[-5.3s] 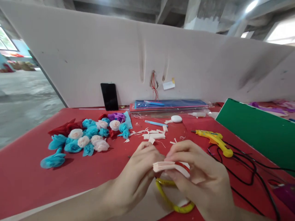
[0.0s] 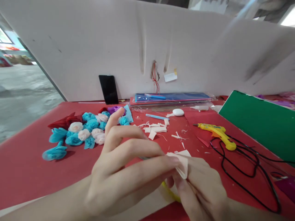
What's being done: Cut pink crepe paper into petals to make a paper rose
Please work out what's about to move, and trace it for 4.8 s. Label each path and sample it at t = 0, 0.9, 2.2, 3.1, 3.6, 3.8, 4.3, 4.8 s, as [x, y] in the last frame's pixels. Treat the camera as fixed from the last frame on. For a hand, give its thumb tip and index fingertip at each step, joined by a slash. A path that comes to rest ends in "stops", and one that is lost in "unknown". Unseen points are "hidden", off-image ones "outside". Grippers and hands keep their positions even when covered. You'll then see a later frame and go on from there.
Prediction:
scissors with red and yellow handles: [168, 189] [168, 189] [168, 189] [168, 189] [168, 189] [168, 189] [168, 189] [162, 169]
folded pink crepe paper piece: [180, 165] [179, 159] [169, 151] [169, 154] [167, 153] [169, 151] [170, 157] [144, 121]
right hand: [179, 172]/[170, 184] [183, 171]/[170, 177] [169, 166]/[167, 182] [184, 168]/[171, 171] [183, 164]/[170, 169] [178, 163]/[167, 157] [177, 171]/[161, 170] [172, 157]/[170, 159]

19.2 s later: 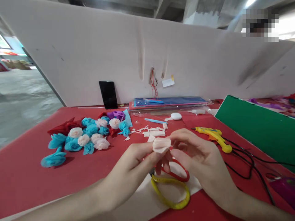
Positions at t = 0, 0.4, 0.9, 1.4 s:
folded pink crepe paper piece: [162, 145] [164, 150] [167, 148] [172, 159]
left hand: [166, 150]/[170, 170] [169, 157]/[176, 178] [168, 153]/[168, 151] [171, 161]/[162, 168]
right hand: [171, 153]/[168, 148] [172, 154]/[171, 157] [175, 153]/[177, 155] [163, 173]/[182, 183]

